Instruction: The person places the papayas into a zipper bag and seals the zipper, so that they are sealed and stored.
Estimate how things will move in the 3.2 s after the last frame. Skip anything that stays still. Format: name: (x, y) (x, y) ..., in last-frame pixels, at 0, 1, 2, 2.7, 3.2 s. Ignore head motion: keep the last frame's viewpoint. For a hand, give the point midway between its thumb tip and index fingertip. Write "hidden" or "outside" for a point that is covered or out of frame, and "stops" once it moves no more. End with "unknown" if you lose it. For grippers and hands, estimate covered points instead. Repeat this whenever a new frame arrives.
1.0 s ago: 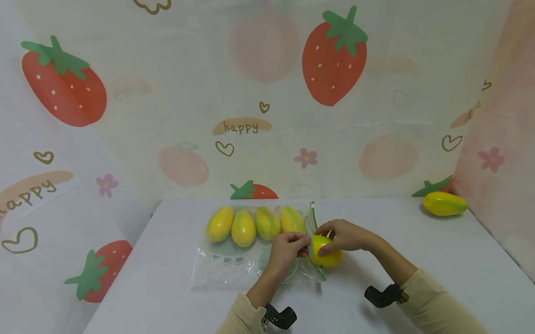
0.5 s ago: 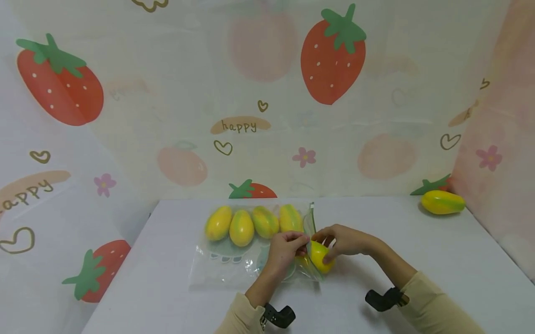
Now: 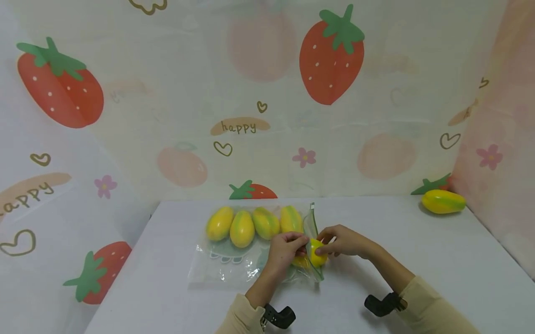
yellow-green papaya: (309, 254) (284, 256) stops
right hand: (309, 241) (303, 245) (324, 227) (351, 203) (368, 196)

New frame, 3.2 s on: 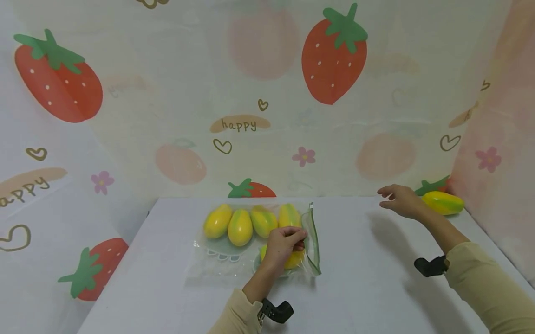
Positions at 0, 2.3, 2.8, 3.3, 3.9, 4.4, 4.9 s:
yellow-green papaya: (443, 203) (437, 208) (437, 210) (438, 212) (421, 215) (410, 219) (396, 222)
right hand: (367, 197) (426, 200) unknown

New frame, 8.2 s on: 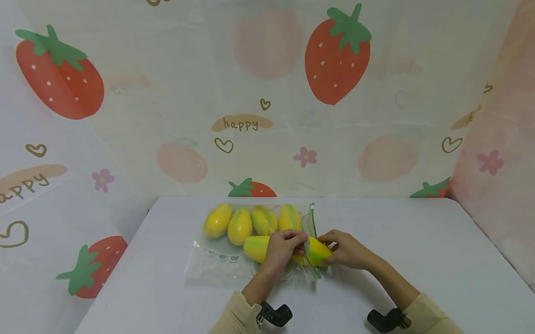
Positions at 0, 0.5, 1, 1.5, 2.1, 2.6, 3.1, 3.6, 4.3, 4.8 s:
yellow-green papaya: (312, 251) (307, 252) (300, 255) (293, 254) (282, 255) stops
right hand: (312, 245) (311, 243) (306, 245) (304, 242) (303, 243) (309, 237) (314, 221) (314, 214) (311, 205) (306, 206)

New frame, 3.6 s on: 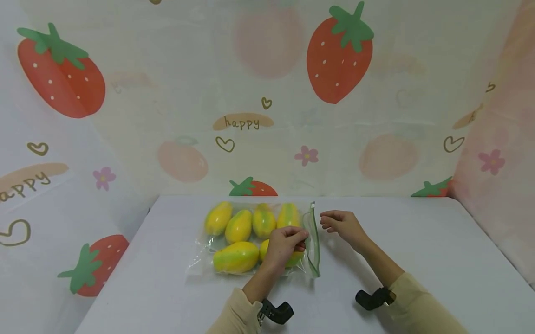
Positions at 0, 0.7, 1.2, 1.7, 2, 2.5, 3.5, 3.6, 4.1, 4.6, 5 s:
left hand: (302, 227) (302, 227) (303, 228) (304, 231) (310, 242) (314, 256) (305, 189) (305, 188) (304, 187) (306, 194) (305, 196)
right hand: (315, 213) (312, 204) (307, 205) (304, 204) stops

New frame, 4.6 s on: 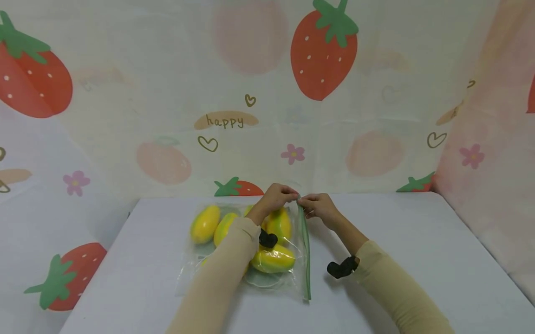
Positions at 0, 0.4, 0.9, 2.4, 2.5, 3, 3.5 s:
left hand: (293, 193) (293, 195) (292, 195) (285, 184) stops
right hand: (293, 199) (292, 200) (292, 200) (299, 276) (301, 283) (304, 283) (305, 283)

